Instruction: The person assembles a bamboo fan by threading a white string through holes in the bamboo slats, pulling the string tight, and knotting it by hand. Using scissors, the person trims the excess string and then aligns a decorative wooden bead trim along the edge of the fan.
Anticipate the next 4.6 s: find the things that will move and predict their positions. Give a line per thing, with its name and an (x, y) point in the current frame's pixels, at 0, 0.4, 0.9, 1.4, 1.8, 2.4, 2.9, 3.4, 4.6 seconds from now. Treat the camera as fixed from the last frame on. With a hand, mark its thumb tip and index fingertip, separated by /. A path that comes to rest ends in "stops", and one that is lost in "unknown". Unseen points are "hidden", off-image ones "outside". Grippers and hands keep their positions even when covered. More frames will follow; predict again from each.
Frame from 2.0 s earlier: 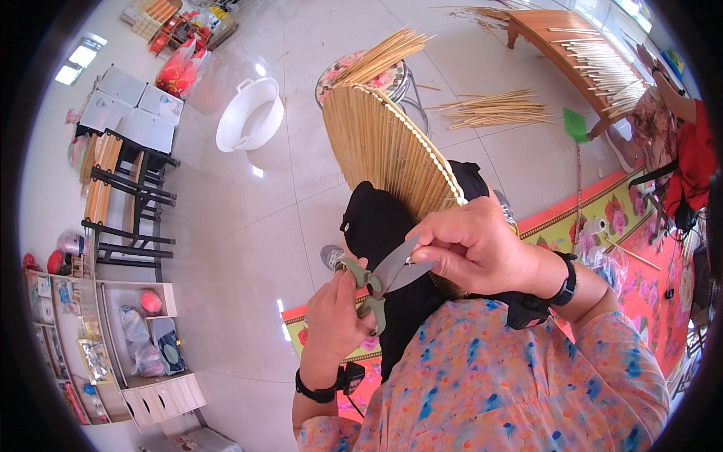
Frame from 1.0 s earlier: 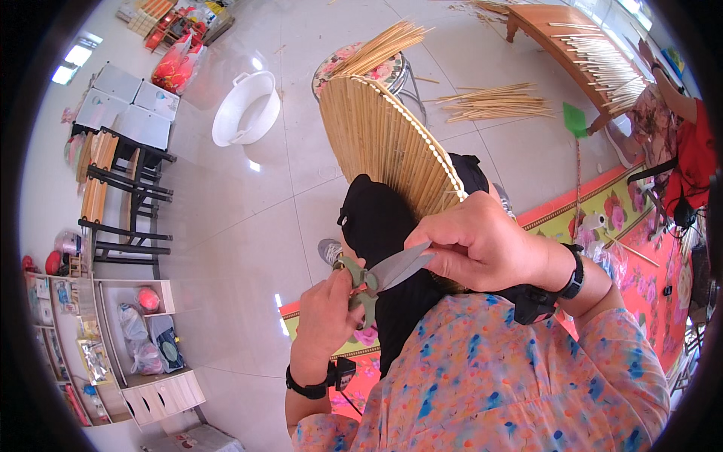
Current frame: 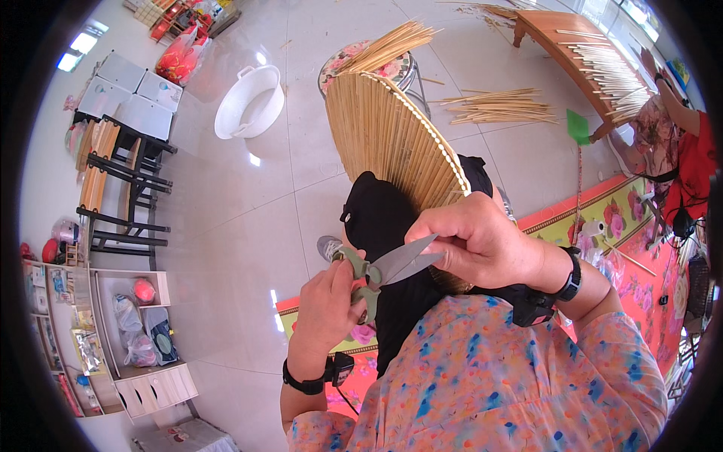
green-handled scissors: (374, 275) (372, 277) (372, 277) (367, 273) (356, 276) (375, 274) (268, 248) (385, 265) (383, 269)
left hand: (360, 301)/(353, 258) (359, 296)/(348, 249) (358, 302)/(354, 256) (354, 296)/(347, 261) (364, 296)/(346, 254) (367, 299)/(354, 266) (318, 271)/(296, 254) (385, 294)/(371, 248) (385, 294)/(370, 247)
right hand: (420, 253)/(416, 250) (416, 264)/(413, 255) (419, 267)/(411, 260) (426, 252)/(416, 246) (420, 236)/(418, 236) (429, 242)/(418, 233) (436, 230)/(432, 223) (429, 232)/(423, 225) (427, 237)/(423, 231)

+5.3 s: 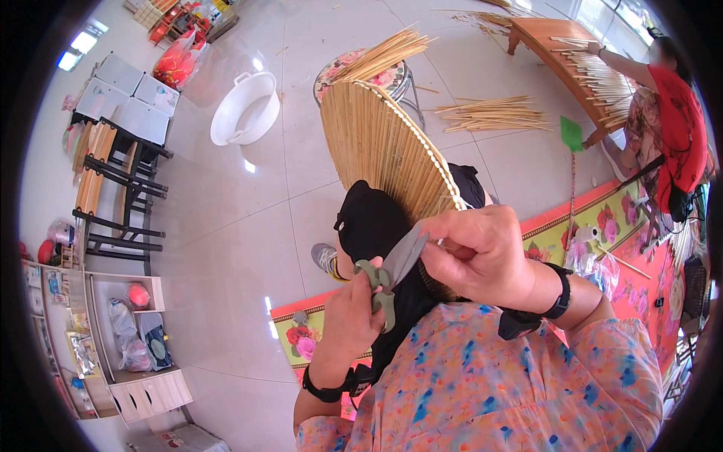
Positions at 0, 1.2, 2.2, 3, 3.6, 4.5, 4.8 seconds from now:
green-handled scissors: (383, 278) (348, 270) (351, 351) (345, 355) stops
white string: hidden (425, 227) (440, 205) (456, 204) (471, 238) (424, 202) (414, 203)
left hand: (379, 305)/(370, 269) (369, 286)/(353, 265) (353, 344)/(347, 348) (280, 258)/(260, 249) (304, 308)/(310, 305) (242, 308)/(241, 313) (234, 311)/(235, 319)
right hand: (425, 241)/(419, 234) (428, 226)/(426, 227) (535, 95)/(512, 103) (574, 125)/(554, 113) (678, 89)/(665, 67) (622, 67)/(617, 69) (610, 63)/(607, 66)

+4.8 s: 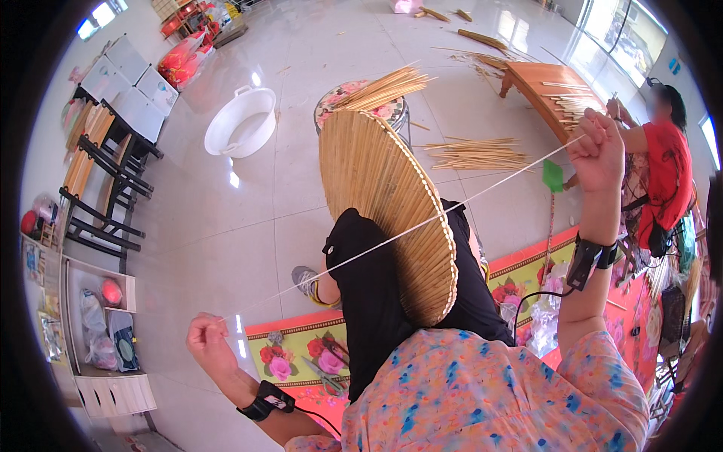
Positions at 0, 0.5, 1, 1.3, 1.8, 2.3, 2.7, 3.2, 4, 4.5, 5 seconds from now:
round bamboo fan: (390, 208) (390, 208) (390, 208) (391, 209) (390, 209) (386, 206) (375, 211) (369, 213) (371, 212) (384, 209) (379, 212)
white string: (412, 229) (376, 238) hidden hidden hidden hidden (288, 300) (306, 284) (306, 287) (299, 306) (307, 296)
left hand: (218, 320)/(218, 328) (162, 352)/(167, 352) (167, 344)/(168, 337) (180, 324)/(183, 316) (187, 331)/(186, 320) (221, 304)/(225, 300) (361, 226)/(351, 219) (392, 204)/(389, 204) (397, 204)/(394, 204) (370, 212)/(370, 212) (400, 214)/(396, 207)
right hand: (596, 112)/(592, 114) (532, 111)/(527, 116) (448, 139)/(442, 137) (405, 179)/(407, 166) (420, 180)/(416, 166) (433, 202)/(429, 179) (435, 223)/(431, 199) (430, 243)/(424, 214) (431, 243)/(426, 215) (441, 226)/(437, 200) (432, 248)/(427, 206)

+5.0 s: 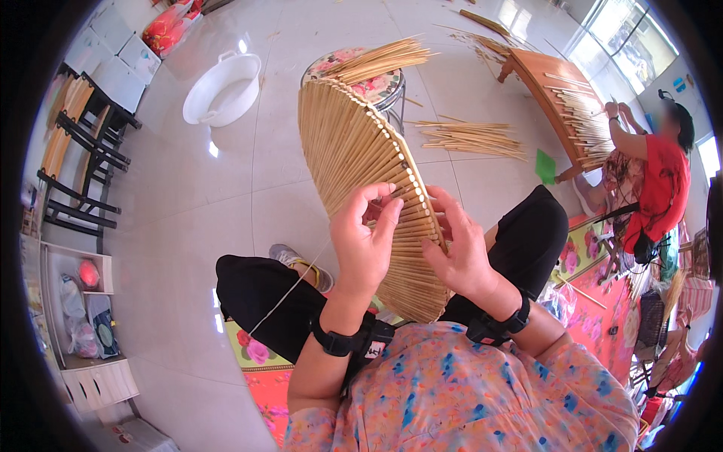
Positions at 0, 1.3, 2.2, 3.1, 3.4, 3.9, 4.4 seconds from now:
round bamboo fan: (373, 195) (307, 236) (360, 207) (351, 199) (349, 192) (343, 190) (336, 189)
white string: (289, 290) hidden (315, 274) (348, 272) (348, 278) (351, 277) (330, 284)
metal sewing needle: hidden (238, 277) (274, 296) (299, 256) stops
left hand: (397, 200)/(393, 192) (262, 282)/(265, 278) (266, 288)/(263, 282) (302, 270)/(296, 264) (301, 275)/(295, 270) (290, 270)/(282, 262) (394, 191)/(384, 177)
right hand: (429, 240)/(427, 193) (334, 312)/(320, 258) (399, 209)/(399, 175) (432, 199)/(420, 159) (425, 189)/(417, 158) (418, 184)/(416, 169) (416, 185)/(414, 171)

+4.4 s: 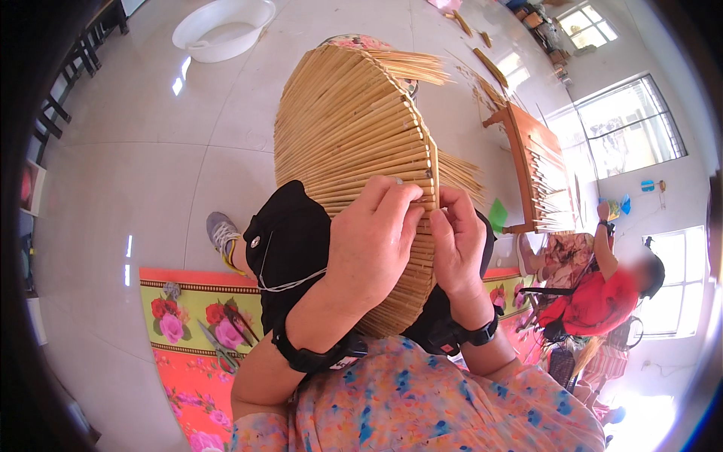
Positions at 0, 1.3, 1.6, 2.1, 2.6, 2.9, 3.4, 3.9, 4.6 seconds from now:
round bamboo fan: (358, 186) (363, 184) (363, 187) (359, 193) (365, 191) (365, 193) (368, 194) (333, 210) (329, 238)
white string: (291, 284) hidden (301, 278) (301, 278) (301, 277) (295, 279) (348, 293) (323, 285) (324, 296)
metal sewing needle: (267, 251) (267, 251) (267, 251) (267, 251) (260, 251) (275, 268) (326, 323) (314, 274) (283, 298)
left hand: (415, 211)/(415, 194) (363, 197)/(367, 202) (156, 222)/(172, 235) (230, 267)/(217, 249) (248, 270)/(245, 264) (199, 270)/(201, 272) (274, 284)/(280, 282) (282, 299)/(284, 289) (250, 316)/(254, 315)
right hand: (431, 211)/(431, 195) (420, 203)/(425, 189) (420, 208)/(424, 192) (432, 208)/(430, 191) (409, 229)/(429, 194) (407, 232)/(427, 201) (411, 224)/(425, 192) (352, 282)/(369, 245) (343, 341)/(370, 319)

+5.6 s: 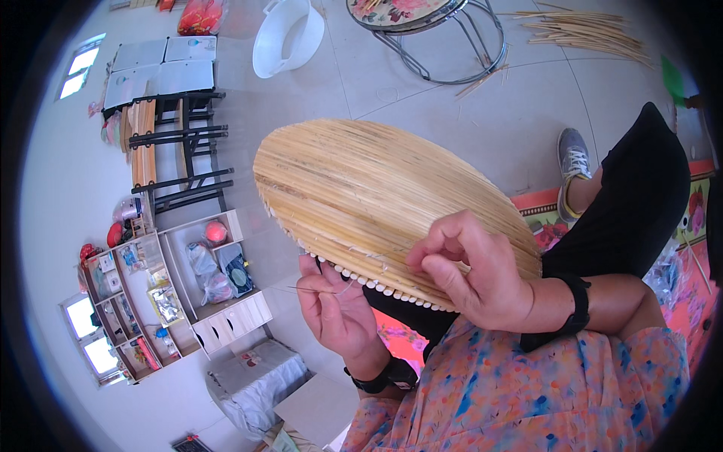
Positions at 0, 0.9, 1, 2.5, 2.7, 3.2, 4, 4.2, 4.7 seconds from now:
round bamboo fan: (392, 212) (402, 211) (401, 212) (406, 177) (417, 167) (427, 157) (417, 164) (416, 167) (404, 178)
white string: (343, 288) (351, 284) (351, 285) (335, 297) (352, 284) (363, 274) (355, 281) (351, 284) (341, 292)
metal sewing needle: (305, 289) (299, 289) (299, 290) hidden (435, 216) (460, 217) (449, 231) (449, 234) (441, 242)
left hand: (322, 292)/(329, 291) (316, 295)/(324, 292) (315, 297)/(323, 292) (402, 232)/(402, 230) (433, 230)/(429, 228) (452, 228)/(448, 228) (446, 240)/(442, 241) (447, 245)/(440, 248) (435, 252)/(433, 244)
right hand: (424, 258)/(431, 247) (428, 264)/(445, 265) (426, 261)/(443, 263) (470, 212)/(474, 185) (490, 193)/(492, 166) (508, 199)/(512, 166) (500, 218)/(503, 184) (496, 221)/(500, 185) (479, 247)/(481, 205)

